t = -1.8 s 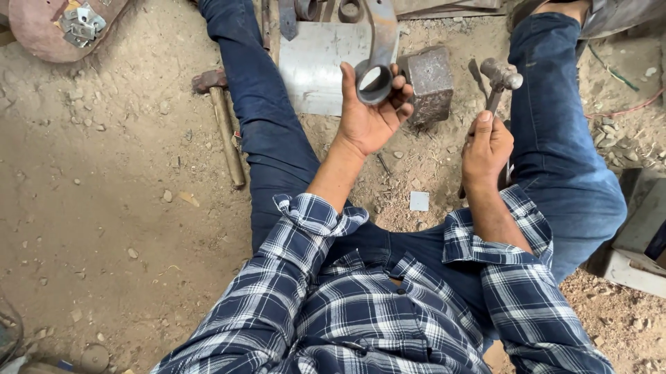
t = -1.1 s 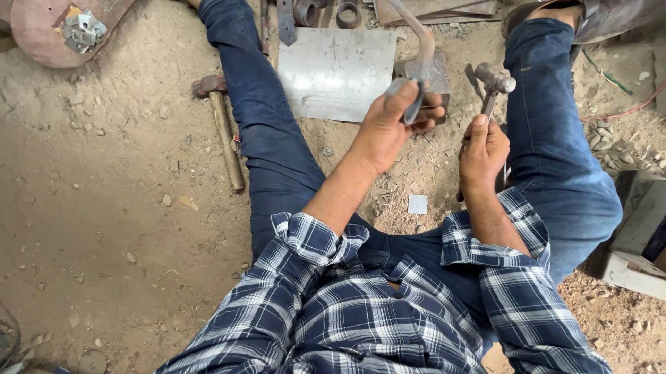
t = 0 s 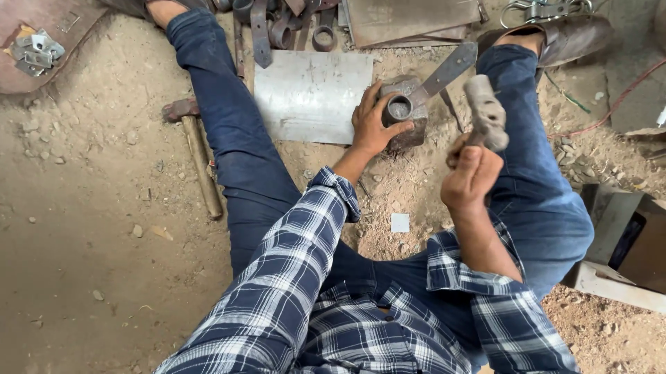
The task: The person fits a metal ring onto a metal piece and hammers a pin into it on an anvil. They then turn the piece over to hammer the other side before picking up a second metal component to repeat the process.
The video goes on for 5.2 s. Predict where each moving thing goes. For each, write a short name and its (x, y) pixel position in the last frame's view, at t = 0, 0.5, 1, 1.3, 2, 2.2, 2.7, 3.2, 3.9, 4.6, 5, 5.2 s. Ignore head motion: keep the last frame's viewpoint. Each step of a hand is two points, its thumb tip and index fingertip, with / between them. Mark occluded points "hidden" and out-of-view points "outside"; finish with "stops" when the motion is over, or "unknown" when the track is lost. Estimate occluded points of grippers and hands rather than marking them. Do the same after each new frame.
bent steel strap with ring end: (427, 90) (425, 94) (430, 94) (429, 92) (427, 92) (427, 91) (428, 87) (430, 86) (427, 90) (428, 88) (427, 81) (405, 94)
ball-peen hammer with steel handle: (479, 135) (486, 102) (468, 95) (439, 102) (488, 91) (419, 122) (421, 117) (437, 119) (469, 127) (414, 141) (429, 131) (457, 135)
left hand: (412, 127)/(396, 95) (413, 132)/(397, 98) (413, 133)/(400, 99) (415, 133)/(400, 99) (412, 131)/(399, 99) (413, 133)/(398, 97) (414, 131)/(397, 98) (415, 130)/(399, 98) (413, 128)/(397, 96) (406, 132)/(396, 96) (414, 126)/(396, 93) (394, 133)/(376, 103)
right hand: (472, 149)/(451, 157) (474, 115)/(457, 129) (454, 111)/(441, 125) (440, 121)/(436, 142) (473, 108)/(456, 120) (426, 133)/(426, 154) (436, 127)/(436, 147) (446, 132)/(445, 150) (459, 143)/(448, 159) (421, 150)/(430, 167) (433, 150)/(436, 172) (457, 157)/(452, 180)

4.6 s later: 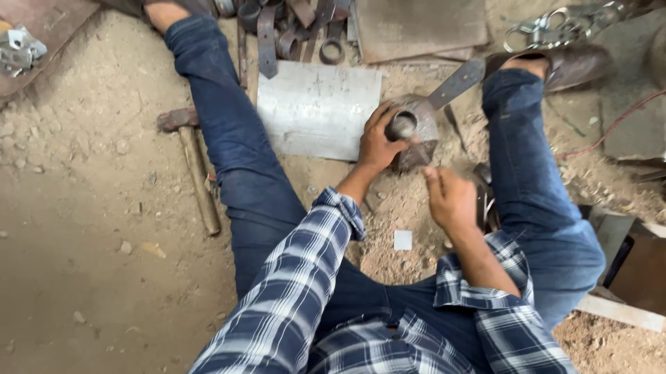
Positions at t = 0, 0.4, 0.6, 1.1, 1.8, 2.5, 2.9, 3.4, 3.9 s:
bent steel strap with ring end: (433, 102) (433, 96) (411, 106) (376, 117) (405, 126) (413, 107) (419, 116) (417, 120) (412, 118)
ball-peen hammer with steel handle: (420, 155) (435, 145) (464, 151) (460, 153) (464, 158) (456, 164) (452, 165) outside (484, 132)
left hand: (409, 144)/(401, 108) (418, 139)/(402, 105) (397, 145)/(381, 114) (358, 119)/(366, 132) (369, 117)/(387, 127) (392, 109)/(381, 104) (406, 140)/(391, 114) (408, 141)/(389, 113) (401, 143)/(388, 118)
right hand: (428, 165)/(434, 181) (438, 165)/(440, 187) (464, 174)/(456, 196) (460, 175)/(450, 191) (459, 174)/(452, 189) (451, 182)/(443, 193) (457, 183)/(440, 200) outside/(616, 192) (478, 162)/(467, 184)

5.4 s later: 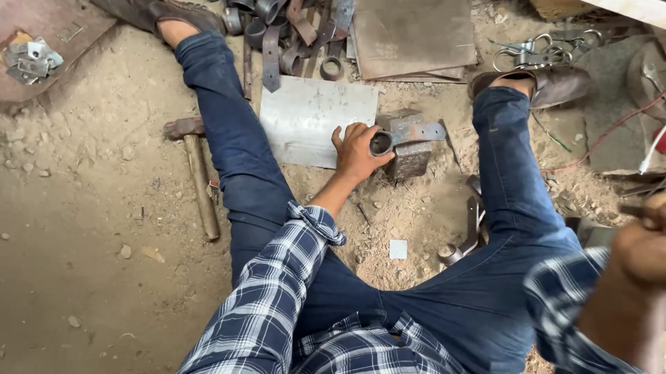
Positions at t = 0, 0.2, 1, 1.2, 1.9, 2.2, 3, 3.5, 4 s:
bent steel strap with ring end: (405, 135) (405, 135) (395, 147) (395, 144) (392, 162) (375, 198) (398, 140) stops
ball-peen hammer with steel handle: (645, 213) (493, 148) (454, 164) (456, 156) (433, 155) (430, 166) (440, 155) (435, 163) (455, 155)
left hand: (392, 157)/(379, 130) (391, 158)/(378, 130) (378, 142)/(377, 133) (379, 145)/(376, 137) (393, 174)/(388, 170) (383, 184)/(391, 157) (373, 130)/(369, 115) (389, 141)/(379, 116) (391, 154)/(380, 124)
right hand: (569, 188)/(557, 200) (476, 183)/(471, 196) (455, 191)/(448, 207) (451, 186)/(445, 202) (442, 188)/(439, 199) (439, 191)/(439, 203) (442, 187)/(442, 198) (436, 188)/(438, 201) (457, 193)/(445, 203)

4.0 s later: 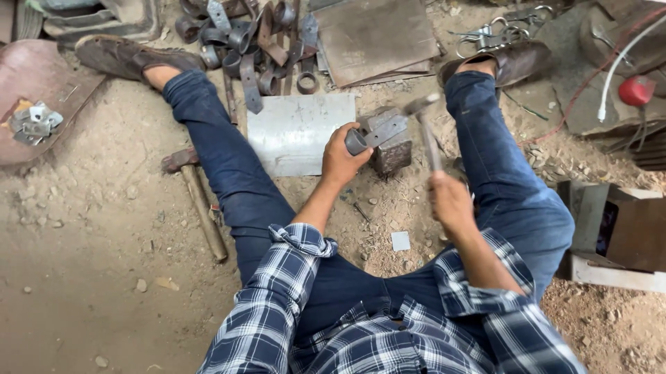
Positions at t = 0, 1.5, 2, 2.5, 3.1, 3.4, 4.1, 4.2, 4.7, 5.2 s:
bent steel strap with ring end: (376, 134) (377, 137) (376, 140) (378, 137) (379, 133) (379, 131) (373, 133) (375, 135) (377, 134) (321, 124)
ball-peen hammer with steel handle: (430, 143) (423, 151) (585, 138) (451, 130) (572, 177) (446, 134) (422, 141) (431, 144) (430, 148) (423, 165)
left hand: (370, 151)/(356, 125) (370, 154)/(358, 128) (366, 154)/(356, 128) (369, 153)/(358, 128) (373, 151)/(361, 125) (372, 152)/(357, 126) (369, 153)/(355, 127) (370, 153)/(356, 128) (369, 152)/(356, 126) (326, 145)/(306, 125)
right hand: (437, 178)/(429, 190) (427, 178)/(432, 187) (537, 146)/(519, 141) (445, 165)/(449, 176) (479, 151)/(473, 146) (448, 172)/(453, 183) (428, 173)/(437, 185) (432, 179)/(436, 189) (466, 175)/(460, 164) (421, 197)/(434, 207)

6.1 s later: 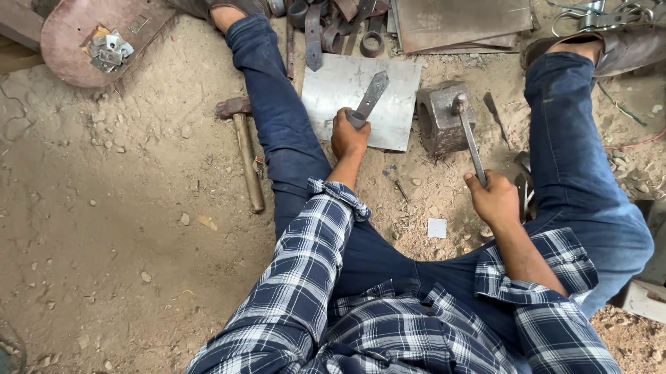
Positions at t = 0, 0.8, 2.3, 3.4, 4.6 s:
bent steel strap with ring end: (367, 102) (371, 99) (370, 104) (372, 103) (393, 97)
left hand: (369, 126)/(348, 109) (370, 126)/(349, 110) (369, 128)/(350, 111) (368, 127)/(349, 110) (385, 105)/(369, 96)
right hand: (467, 176)/(476, 187) (471, 175)/(483, 174) (469, 174)/(478, 175) (470, 175)/(477, 176) (473, 164)/(475, 170)

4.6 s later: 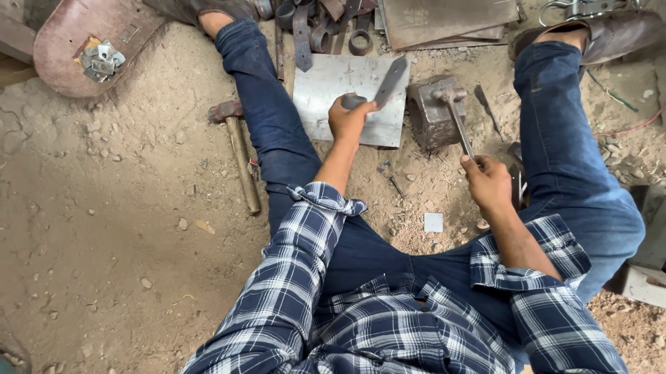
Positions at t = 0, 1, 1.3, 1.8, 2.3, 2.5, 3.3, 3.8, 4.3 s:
bent steel strap with ring end: (380, 96) (422, 100) (429, 100) (432, 100) (434, 98) (430, 98) (429, 101) (432, 102) (432, 107)
ball-peen hammer with steel handle: (460, 129) (476, 122) (475, 122) (464, 129) (456, 131) (453, 130) (474, 132) (480, 123) (516, 110)
left hand: (373, 104)/(356, 96) (396, 116)/(412, 134) (409, 124)/(417, 136) (410, 125)/(418, 139) (417, 119)/(408, 105) (414, 113)/(410, 108) (413, 116)/(408, 112) (418, 122)/(420, 118) (417, 113)/(417, 113)
right hand: (463, 158)/(466, 164) (473, 152)/(471, 170) (478, 155)/(471, 176) (470, 158)/(463, 180) (464, 159)/(459, 183) (463, 158)/(455, 182) (482, 161)/(478, 191) (483, 158)/(476, 184) (513, 147)/(504, 169)

